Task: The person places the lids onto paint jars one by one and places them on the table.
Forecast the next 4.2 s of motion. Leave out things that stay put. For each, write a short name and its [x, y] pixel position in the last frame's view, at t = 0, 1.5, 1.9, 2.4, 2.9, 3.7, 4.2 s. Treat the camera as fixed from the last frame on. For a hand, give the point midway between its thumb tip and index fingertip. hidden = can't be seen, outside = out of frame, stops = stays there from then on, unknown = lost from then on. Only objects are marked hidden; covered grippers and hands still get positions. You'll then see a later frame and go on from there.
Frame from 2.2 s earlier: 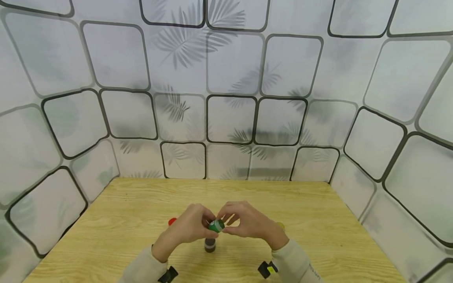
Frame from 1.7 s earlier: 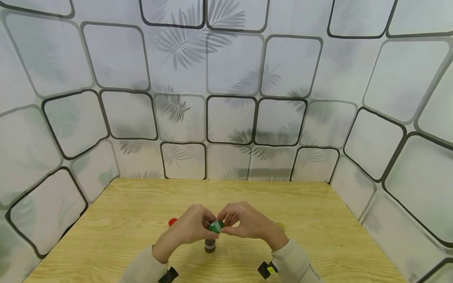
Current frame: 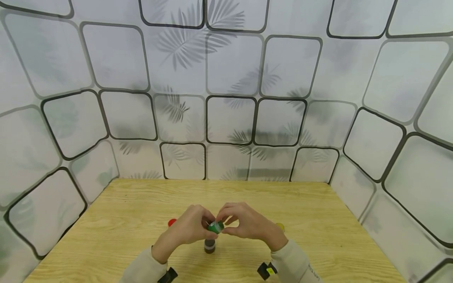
green paint jar: [214, 228] [214, 228] [215, 228] [211, 223] [208, 218] stops
green jar lid: [219, 226] [219, 226] [220, 226] [215, 222] [209, 216] stops
left hand: [218, 232] [219, 233] [220, 232] [216, 227] [210, 222] [206, 218] [205, 220]
right hand: [218, 228] [218, 228] [217, 227] [221, 220] [224, 220] stops

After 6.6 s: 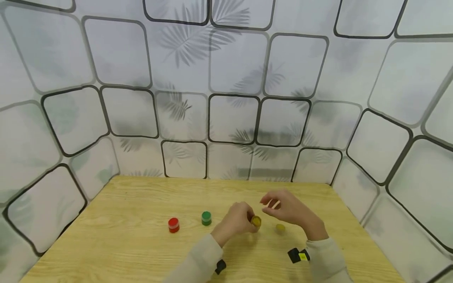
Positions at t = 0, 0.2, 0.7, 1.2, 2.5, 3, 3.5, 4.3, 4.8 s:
yellow paint jar: [256, 222] [254, 220] [247, 220] [234, 231] [228, 233] [229, 230] stops
yellow jar lid: [280, 228] [280, 228] [280, 228] [280, 227] [244, 223] [237, 225] [233, 226] [232, 229] [233, 225]
left hand: [256, 226] [256, 224] [248, 223] [236, 234] [229, 235] stops
right hand: [261, 208] [266, 213] [273, 226] [275, 232] [241, 225] [236, 226] [232, 227] [230, 227] [232, 224]

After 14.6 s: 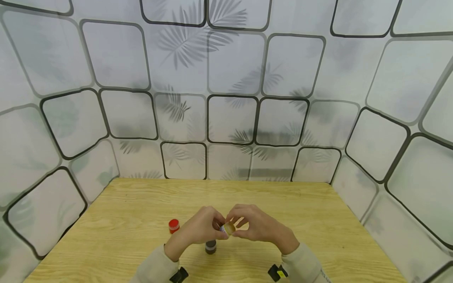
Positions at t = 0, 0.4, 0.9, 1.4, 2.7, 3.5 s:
yellow paint jar: [225, 230] [224, 230] [224, 229] [226, 229] [237, 220] [240, 223]
yellow jar lid: [230, 228] [229, 228] [229, 228] [230, 228] [238, 216] [240, 219]
left hand: [229, 233] [229, 233] [230, 234] [231, 234] [235, 221] [238, 223]
right hand: [228, 228] [228, 230] [228, 229] [228, 230] [241, 214] [241, 216]

